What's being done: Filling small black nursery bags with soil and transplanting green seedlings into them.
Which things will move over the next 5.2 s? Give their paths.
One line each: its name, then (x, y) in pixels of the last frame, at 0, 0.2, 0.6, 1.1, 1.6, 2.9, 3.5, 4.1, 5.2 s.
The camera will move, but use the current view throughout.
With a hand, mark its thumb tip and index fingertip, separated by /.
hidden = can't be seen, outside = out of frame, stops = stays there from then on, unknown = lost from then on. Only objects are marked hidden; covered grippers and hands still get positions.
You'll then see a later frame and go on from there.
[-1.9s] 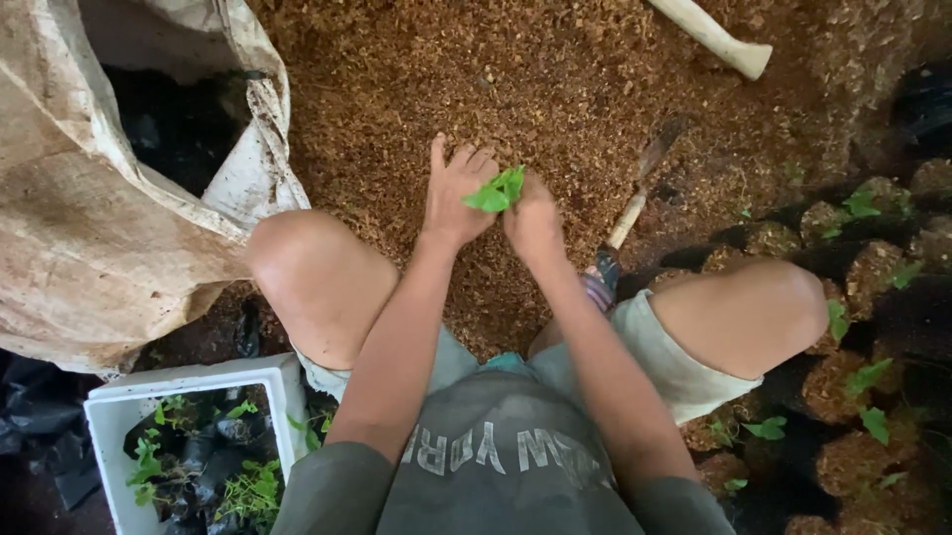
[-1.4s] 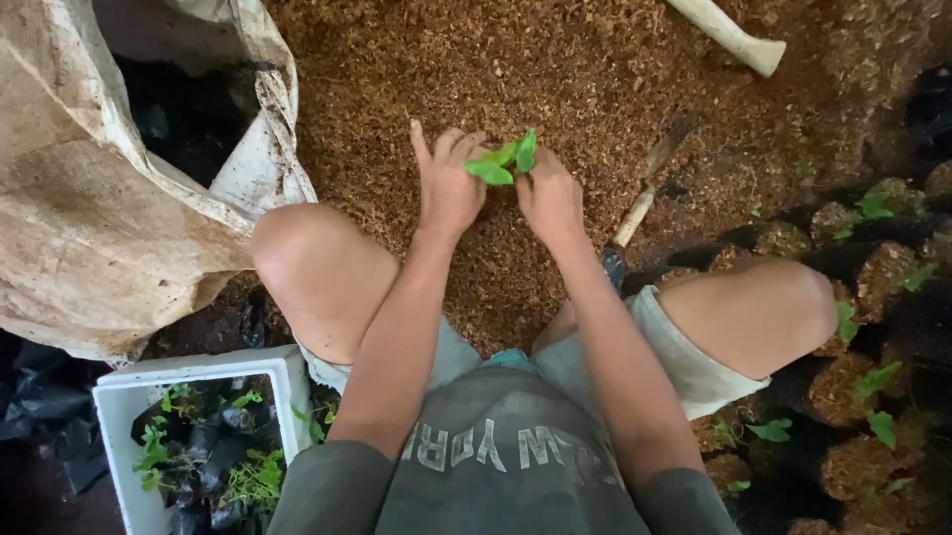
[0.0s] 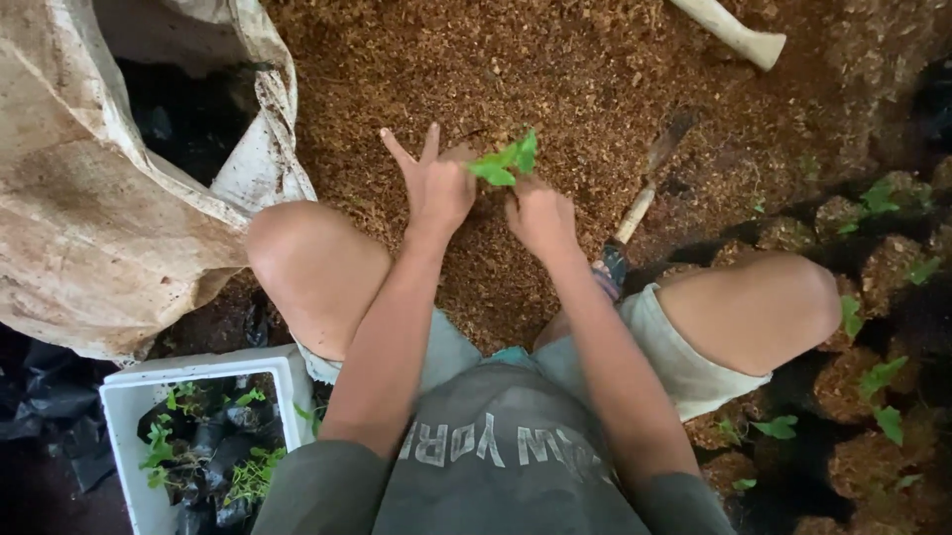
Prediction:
black nursery bag with green seedling: (492, 181) (490, 179) (490, 181) (483, 192) (486, 169) (469, 162) (478, 155) (483, 168) (490, 160)
left hand: (465, 172)/(470, 159) (459, 175)/(464, 169) (460, 190)/(465, 163) (467, 210)/(477, 190) (465, 175)/(470, 145) (481, 166)/(474, 149) (453, 153)/(446, 93) (470, 166)/(478, 130) (489, 170)/(483, 126)
right hand: (511, 189)/(513, 176) (517, 195)/(513, 181) (516, 208)/(509, 192) (499, 214)/(497, 207) (500, 171)/(497, 154) (523, 230)/(515, 217) (494, 130)/(476, 93) (484, 199)/(492, 161) (488, 173)/(504, 126)

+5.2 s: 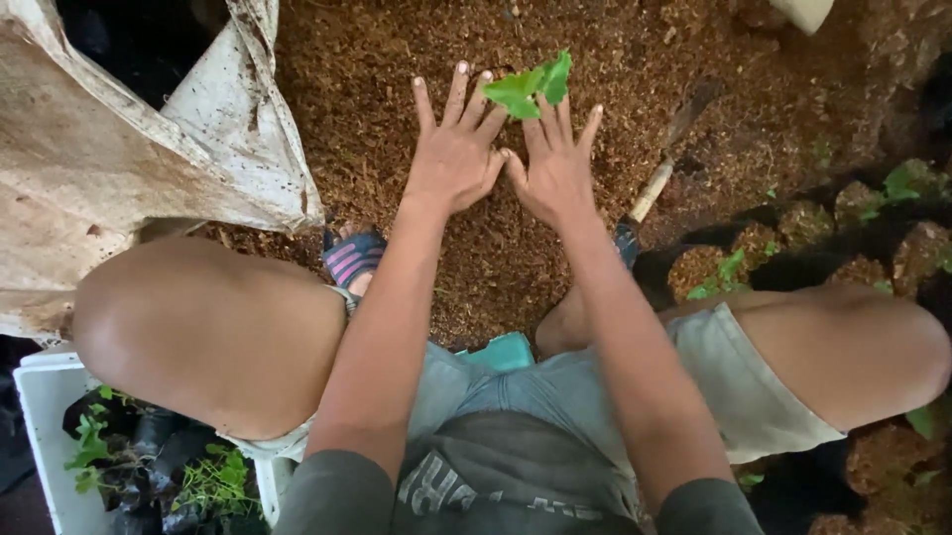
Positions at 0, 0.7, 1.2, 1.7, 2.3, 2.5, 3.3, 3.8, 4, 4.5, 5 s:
black nursery bag with green seedling: (507, 134) (510, 130) (506, 136) (509, 133) (497, 139) (513, 140) (507, 101) (883, 119) outside outside (792, 497)
left hand: (507, 145)/(502, 93) (509, 132)/(512, 84) (507, 140)/(489, 97) (492, 145)/(490, 105) (495, 139)/(499, 102) (493, 137)/(503, 88) (483, 58)/(465, 29) (511, 78)/(524, 60) (550, 106)/(563, 95) (557, 144)/(568, 137) (551, 183)/(555, 164)
right hand: (504, 148)/(526, 97) (512, 148)/(531, 100) (476, 207)/(480, 156) (514, 163)/(529, 118) (518, 147)/(532, 105) (541, 142)/(560, 117) (537, 135)/(525, 137) (847, 229)/(915, 180) outside outside (773, 527)/(757, 520)

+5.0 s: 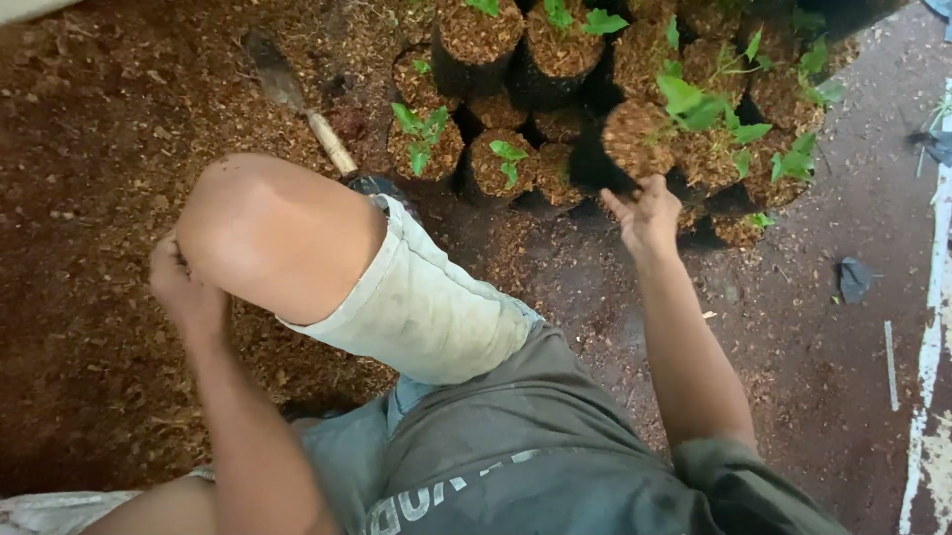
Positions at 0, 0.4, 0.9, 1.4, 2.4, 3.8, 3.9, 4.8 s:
left hand: (209, 244)/(193, 230) (219, 246)/(205, 235) (219, 245)/(213, 234) (69, 284)/(42, 260) outside outside outside outside
right hand: (655, 173)/(646, 182) (646, 165)/(641, 177) (556, 193)/(541, 212) (207, 103)/(216, 104) outside (22, 147)/(14, 117) outside outside

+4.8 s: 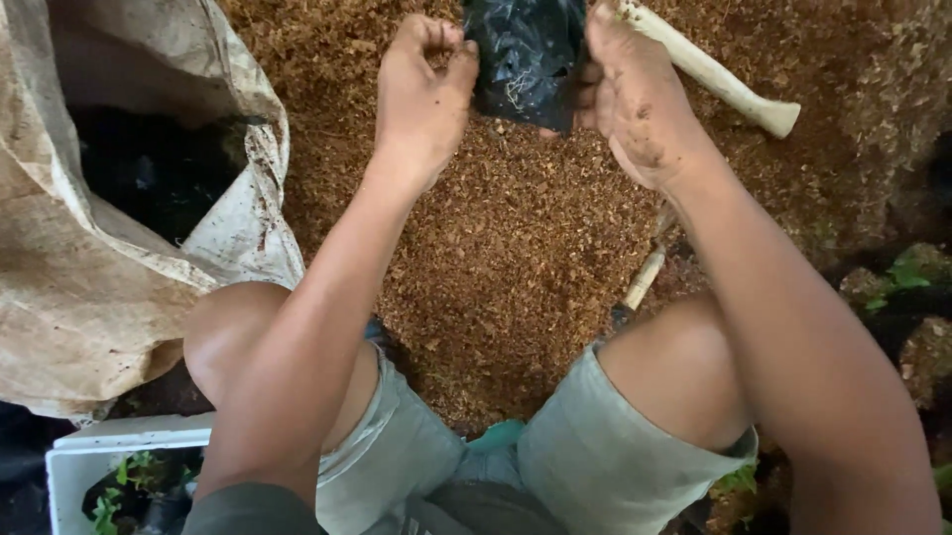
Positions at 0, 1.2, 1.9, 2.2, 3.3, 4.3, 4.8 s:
black plastic nursery bag: (524, 59) (570, 76) (505, 101) (516, 103) (543, 130) (530, 141) (557, 134)
left hand: (469, 54)/(464, 46) (519, 74)/(519, 76) (488, 81)/(482, 90) (494, 90)/(489, 93) (478, 108)/(478, 80) (488, 106)/(483, 111) (517, 127)/(510, 128)
right hand: (596, 18)/(552, 41) (604, 79)/(587, 61) (618, 66)/(604, 24) (554, 84)/(567, 32) (613, 95)/(582, 61) (537, 151)/(531, 160) (544, 174)/(555, 165)

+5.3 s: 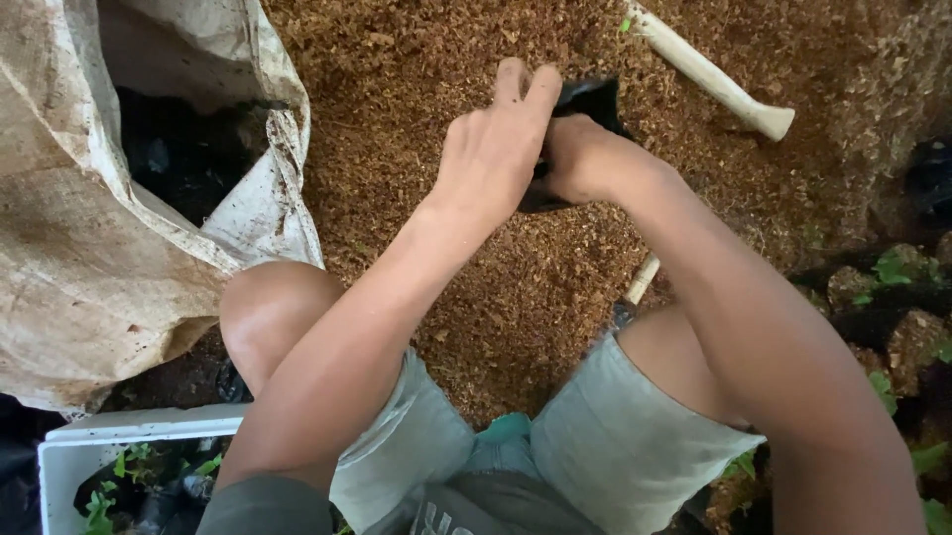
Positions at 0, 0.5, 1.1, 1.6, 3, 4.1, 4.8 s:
black plastic nursery bag: (565, 141) (443, 173) (443, 160) (420, 174) (430, 171) (423, 182) (451, 176)
left hand: (522, 118)/(533, 84) (400, 147)/(394, 139) (393, 148)/(391, 139) (361, 168)/(365, 153) (370, 175)/(376, 152) (371, 166)/(380, 163) (402, 159)/(406, 152)
right hand: (556, 180)/(555, 176) (616, 55)/(610, 38) (647, 97)/(637, 92) (567, 73)/(581, 81) (458, 129)/(464, 134) (425, 108)/(434, 84) (474, 186)/(455, 147)

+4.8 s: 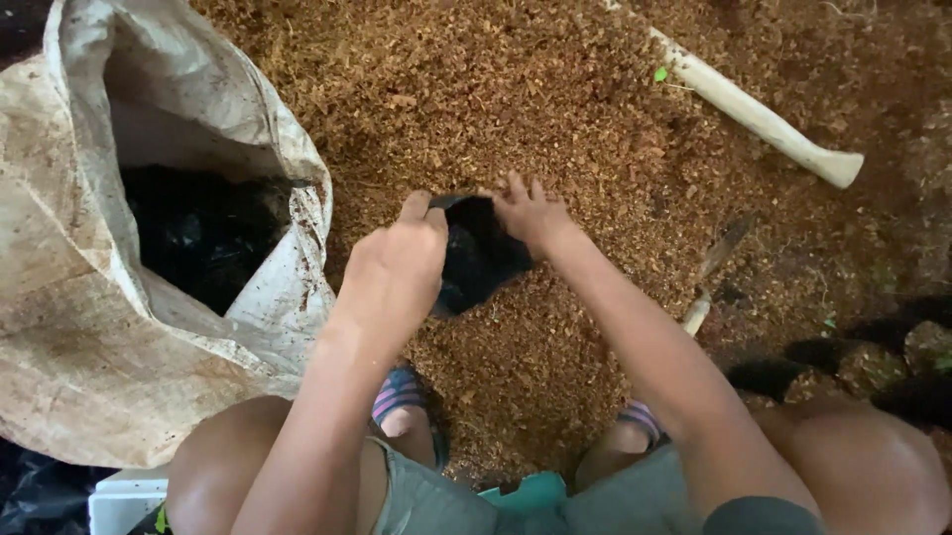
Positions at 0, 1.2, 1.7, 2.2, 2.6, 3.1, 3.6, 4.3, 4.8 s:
black plastic nursery bag: (476, 253) (533, 260) (527, 269) (522, 260) (531, 249) (551, 238) (556, 250) (556, 245) (548, 250)
left hand: (424, 240)/(429, 229) (487, 255)/(501, 218) (501, 255)/(504, 237) (500, 254)/(510, 215) (498, 247)/(509, 201) (502, 244)/(515, 212) (515, 248)/(532, 205) (509, 250)/(531, 204) (515, 247)/(533, 223)
right hand: (502, 235)/(482, 195) (602, 157)/(623, 94) (519, 273)/(535, 197) (532, 266)/(529, 262) (542, 268)/(538, 259) (591, 216)/(574, 195) (537, 293)/(562, 242) (613, 261)/(613, 225) (573, 239)/(561, 236)

